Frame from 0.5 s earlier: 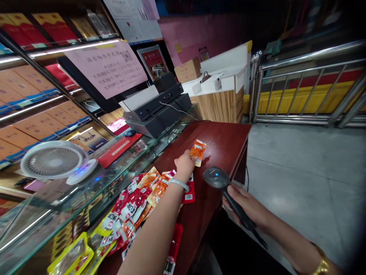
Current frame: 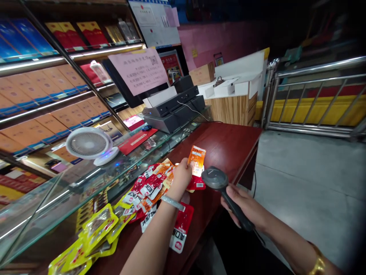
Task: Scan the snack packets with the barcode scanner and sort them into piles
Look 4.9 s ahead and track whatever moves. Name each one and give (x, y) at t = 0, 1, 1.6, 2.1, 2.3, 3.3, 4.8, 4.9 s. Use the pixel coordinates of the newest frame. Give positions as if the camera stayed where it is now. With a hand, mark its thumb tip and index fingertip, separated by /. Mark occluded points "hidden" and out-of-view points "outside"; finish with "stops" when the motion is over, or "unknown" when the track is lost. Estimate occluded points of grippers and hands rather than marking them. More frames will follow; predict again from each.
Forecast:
grey handheld barcode scanner: (225, 194) (199, 208) (199, 210) (195, 213) (196, 212) (213, 171) (201, 181) (202, 181)
orange snack packet: (197, 160) (167, 183) (164, 185) (161, 186) (162, 182) (194, 150) (184, 159) (184, 159)
left hand: (191, 163)/(191, 165) (172, 179)/(166, 174) (162, 175)/(164, 175) (159, 176)/(161, 174) (161, 175)/(162, 172) (193, 150)/(188, 148) (170, 159)/(170, 161) (173, 159)/(171, 161)
right hand: (225, 187)/(222, 196) (198, 199)/(200, 214) (196, 206)/(193, 208) (192, 211)/(192, 212) (194, 210)/(194, 212) (211, 165)/(206, 168) (200, 175)/(196, 180) (201, 175)/(199, 181)

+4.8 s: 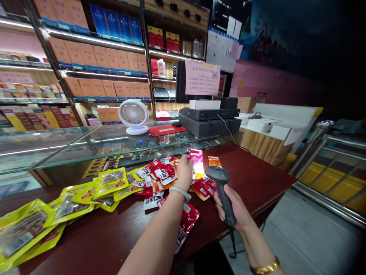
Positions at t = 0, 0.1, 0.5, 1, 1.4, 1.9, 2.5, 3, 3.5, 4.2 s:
magenta snack packet: (197, 161) (198, 161) (199, 157) (204, 159) (206, 163) stops
red and white snack packet: (200, 189) (200, 189) (200, 189) (200, 189) (203, 191) (199, 165) (197, 162) (197, 160) stops
left hand: (195, 157)/(193, 160) (196, 158)/(194, 160) (197, 159)/(194, 157) (206, 165)/(204, 156) (205, 179)/(200, 180) (193, 160)/(194, 162) (190, 158)/(191, 161) stops
right hand: (224, 185)/(216, 188) (225, 185)/(218, 192) (224, 185)/(216, 188) (226, 186)/(218, 185) (228, 185)/(219, 186) (226, 185)/(219, 195) (226, 185)/(216, 189) (217, 188)/(215, 192) (218, 188)/(216, 197) (227, 187)/(220, 195)

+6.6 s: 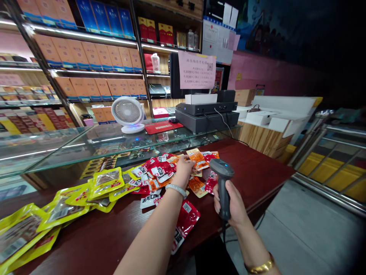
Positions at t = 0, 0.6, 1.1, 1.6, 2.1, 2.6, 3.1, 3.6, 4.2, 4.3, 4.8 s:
red and white snack packet: (211, 183) (212, 178) (196, 155) (195, 155) (207, 155) stops
orange snack packet: hidden hidden hidden hidden (197, 167) (195, 158) (197, 154) (214, 159) stops
orange snack packet: (197, 187) (197, 187) (197, 187) (197, 187) (197, 187) (197, 187) (197, 187) (201, 178) (197, 169) (198, 167) (200, 164)
left hand: (198, 162)/(193, 156) (214, 181)/(209, 178) (195, 156)/(196, 156) (194, 155)/(196, 155) (196, 166)/(190, 164) (191, 159)/(190, 159) (192, 156)/(193, 156) (202, 172)/(202, 168) (200, 167)/(198, 163) (198, 163)/(200, 163) (197, 164)/(200, 161)

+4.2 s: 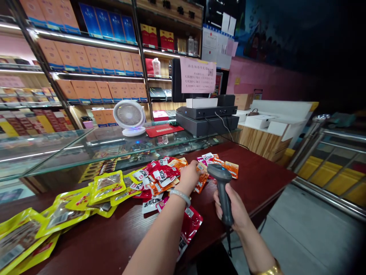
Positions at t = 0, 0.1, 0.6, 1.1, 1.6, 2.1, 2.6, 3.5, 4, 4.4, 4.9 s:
orange snack packet: (201, 173) (202, 171) (203, 167) (205, 164) (217, 162) (217, 162) (217, 162) hidden hidden hidden hidden
orange snack packet: hidden hidden hidden hidden hidden (193, 172) (199, 183) (205, 199) hidden hidden hidden
orange snack packet: hidden hidden hidden hidden hidden hidden hidden (193, 169) (193, 169) (198, 161) (201, 161)
left hand: (202, 171)/(200, 167) (199, 167)/(202, 166) (199, 168)/(202, 165) (202, 165)/(203, 162) (195, 173)/(194, 167) (194, 169)/(186, 160) (196, 173)/(192, 164) (202, 190)/(201, 185) (191, 157)/(190, 160) (194, 159)/(193, 161) (198, 160)/(197, 161)

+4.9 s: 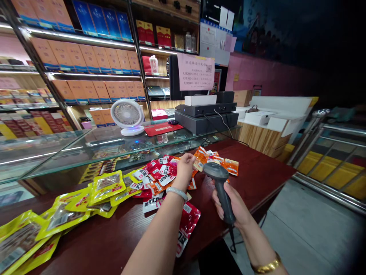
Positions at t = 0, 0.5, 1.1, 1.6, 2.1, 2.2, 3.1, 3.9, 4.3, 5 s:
orange snack packet: (200, 159) (210, 160) (210, 160) (210, 160) (210, 160) (210, 160) (210, 160) hidden hidden hidden
orange snack packet: hidden (194, 170) (201, 175) (192, 157) (194, 157) (194, 157) (203, 179) (203, 179) (203, 179) (210, 180)
red and white snack packet: hidden hidden hidden hidden hidden hidden (177, 165) (195, 165) (199, 159) (233, 168)
left hand: (197, 158)/(197, 159) (193, 170)/(187, 165) (202, 178)/(194, 169) (189, 154)/(190, 153) (190, 155)/(191, 153) (190, 155)/(191, 153) (178, 170)/(173, 166) (190, 169)/(190, 165) (198, 166)/(195, 159) (212, 186)/(206, 174)
right hand: (223, 182)/(213, 183) (224, 182)/(214, 183) (224, 182)/(213, 183) (222, 182)/(211, 184) (222, 182)/(210, 184) (222, 182)/(210, 183) (223, 183)/(214, 189) (224, 182)/(218, 193) (223, 182)/(215, 190) (224, 181)/(213, 182)

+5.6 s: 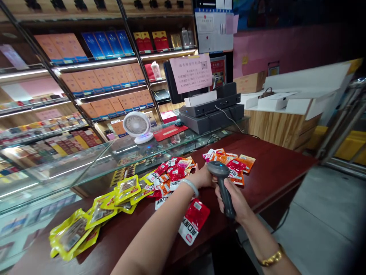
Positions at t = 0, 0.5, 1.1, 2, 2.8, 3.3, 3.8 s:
grey handheld barcode scanner: (222, 186) (220, 187) (219, 190) (226, 198) (209, 203) (207, 203) (204, 202)
red and white snack packet: (177, 177) (178, 178) (194, 172) (232, 167) stops
orange snack packet: hidden hidden hidden hidden (176, 184) (174, 182) (177, 170)
left hand: (217, 183)/(218, 168) (179, 180)/(170, 178) (191, 180)/(187, 173) (188, 177)/(188, 172) (177, 183)/(172, 173) (167, 188)/(170, 182) (173, 171)/(174, 178)
right hand: (224, 179)/(217, 182) (222, 180)/(213, 181) (220, 185)/(212, 188) (225, 193)/(224, 199) (207, 199)/(206, 203) (206, 198)/(204, 201) (204, 199)/(201, 202)

